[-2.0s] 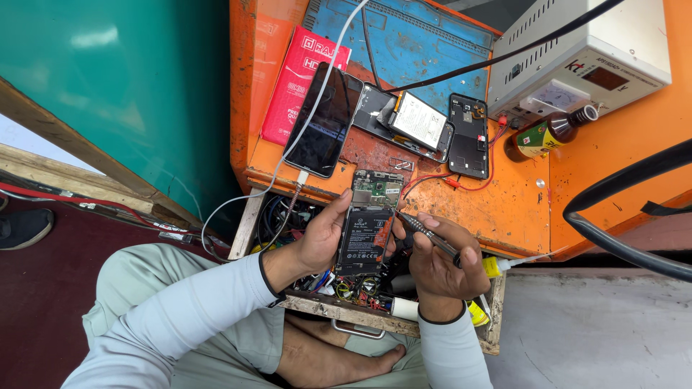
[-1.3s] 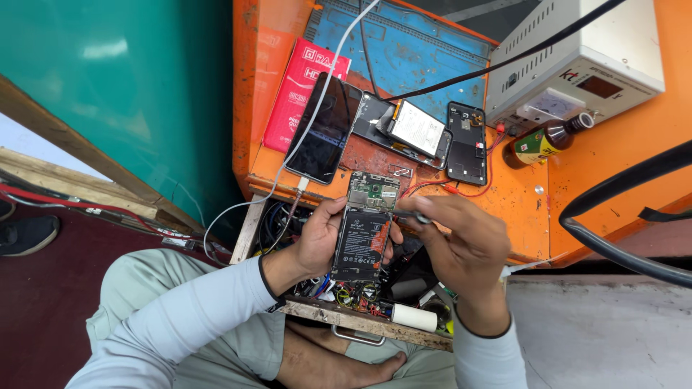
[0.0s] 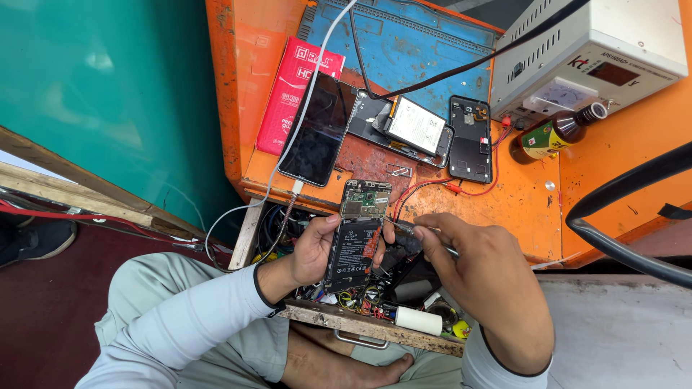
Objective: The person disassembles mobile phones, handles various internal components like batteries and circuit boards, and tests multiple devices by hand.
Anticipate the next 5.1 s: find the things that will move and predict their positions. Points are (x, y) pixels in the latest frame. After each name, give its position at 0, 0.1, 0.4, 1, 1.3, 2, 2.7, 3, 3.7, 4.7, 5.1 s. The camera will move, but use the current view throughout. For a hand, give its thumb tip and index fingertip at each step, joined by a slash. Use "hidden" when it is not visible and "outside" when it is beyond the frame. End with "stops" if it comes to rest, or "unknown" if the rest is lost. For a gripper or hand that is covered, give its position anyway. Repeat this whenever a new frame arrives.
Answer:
precision screwdriver: (419, 234) (421, 232) (422, 234) (440, 232) (485, 194) (488, 185) (413, 233) (412, 232) (410, 234) (474, 201) (475, 188)
right hand: (418, 239)/(424, 216) (418, 244)/(420, 209) (413, 249)/(416, 206) (435, 241)/(436, 218) (482, 206)/(483, 178) (481, 193)/(480, 159) (408, 241)/(415, 224) (404, 240)/(410, 224) (408, 247)/(408, 195) (467, 215)/(469, 184) (471, 196)/(474, 167)

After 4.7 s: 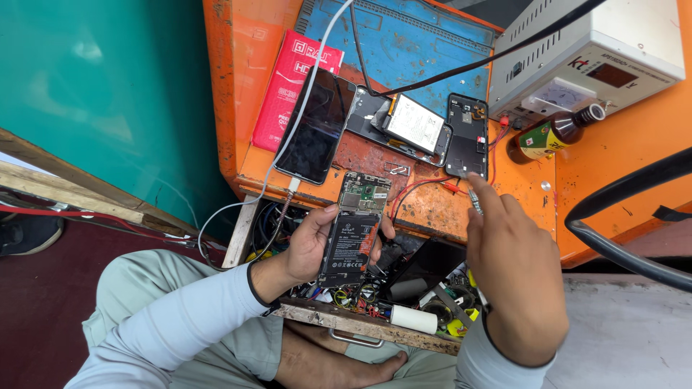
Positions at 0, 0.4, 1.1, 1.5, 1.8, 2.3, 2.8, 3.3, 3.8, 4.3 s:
precision screwdriver: (476, 201) (475, 188) (443, 204) (414, 233) (412, 233) (415, 236) (412, 241) (411, 241) (424, 235) (480, 193)
left hand: (332, 202)/(384, 226) (334, 201)/(385, 225) (334, 203)/(385, 220) (339, 207)/(380, 235) (339, 207)/(380, 237) (346, 212)/(387, 228) (344, 211)/(386, 230) (344, 213)/(385, 235) (335, 198)/(386, 223) (338, 197)/(390, 220)
right hand: (468, 215)/(470, 184) (471, 195)/(475, 167) (441, 215)/(441, 190) (402, 240)/(410, 225) (405, 243)/(411, 224) (404, 244)/(411, 220) (404, 257)/(399, 206) (406, 261)/(404, 216) (414, 248)/(415, 216) (481, 206)/(482, 176)

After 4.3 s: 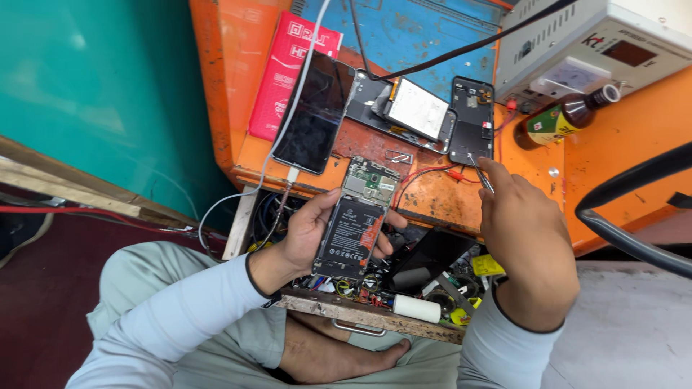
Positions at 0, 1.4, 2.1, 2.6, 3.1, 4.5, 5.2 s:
opened phone with exposed battery and circuit board: (357, 218) (360, 219) (367, 226) (368, 229) stops
precision screwdriver: (484, 180) (401, 224) (403, 233) (407, 239) (407, 240) (423, 233) (471, 208)
left hand: (337, 186)/(391, 210) (339, 198)/(384, 220) (353, 213)/(390, 224) (357, 217)/(396, 217) (358, 216)/(396, 216) (349, 203)/(400, 220) (347, 201)/(403, 216)
right hand: (485, 194)/(487, 163) (399, 234)/(394, 211) (405, 241)/(403, 208) (403, 262)/(402, 203) (407, 259)/(402, 219) (415, 250)/(415, 216) (459, 220)/(460, 180)

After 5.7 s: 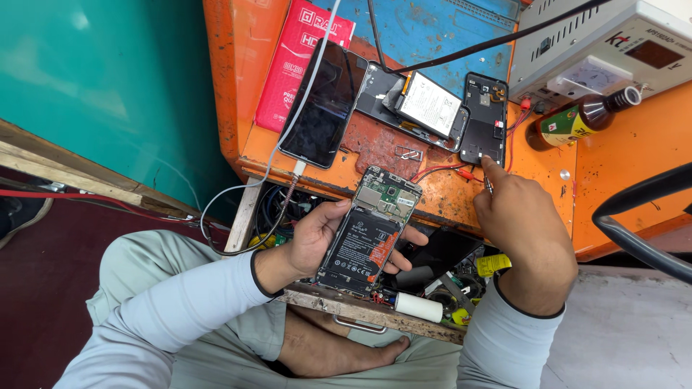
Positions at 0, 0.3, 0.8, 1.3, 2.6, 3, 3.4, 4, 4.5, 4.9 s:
opened phone with exposed battery and circuit board: (370, 230) (370, 230) (369, 230) (368, 229) (367, 228) (367, 231) (381, 242) (364, 218) stops
precision screwdriver: (488, 185) (487, 185) (485, 190) (483, 194) (475, 198) (476, 199) (483, 205) (400, 202) (410, 201) (418, 200)
left hand: (348, 197)/(407, 213) (348, 198)/(409, 212) (347, 198)/(406, 210) (347, 197)/(407, 211) (346, 197)/(405, 211) (346, 199)/(406, 214) (361, 213)/(416, 236) (340, 188)/(395, 215) (338, 188)/(390, 219) (339, 191)/(388, 211)
right hand: (489, 193)/(490, 159) (482, 190)/(485, 155) (477, 197)/(480, 161) (474, 200)/(478, 166) (468, 206)/(472, 168) (468, 206)/(475, 164) (473, 210)/(482, 187) (399, 218)/(404, 197) (392, 222)/(384, 196) (389, 221)/(385, 198)

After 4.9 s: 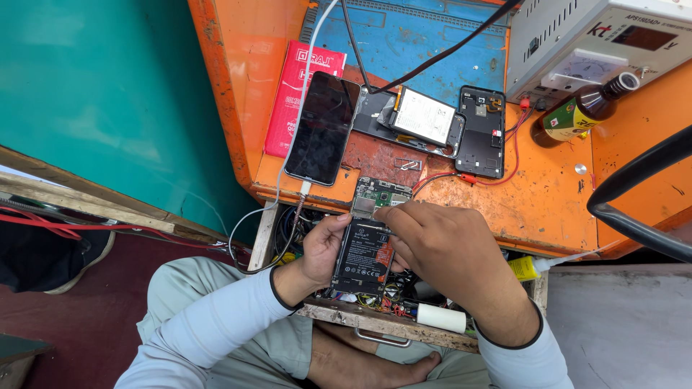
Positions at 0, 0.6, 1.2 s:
precision screwdriver: (415, 217) (426, 215) (482, 152)
right hand: (391, 239)/(384, 218) (418, 219)/(419, 207) (477, 167)/(484, 157)

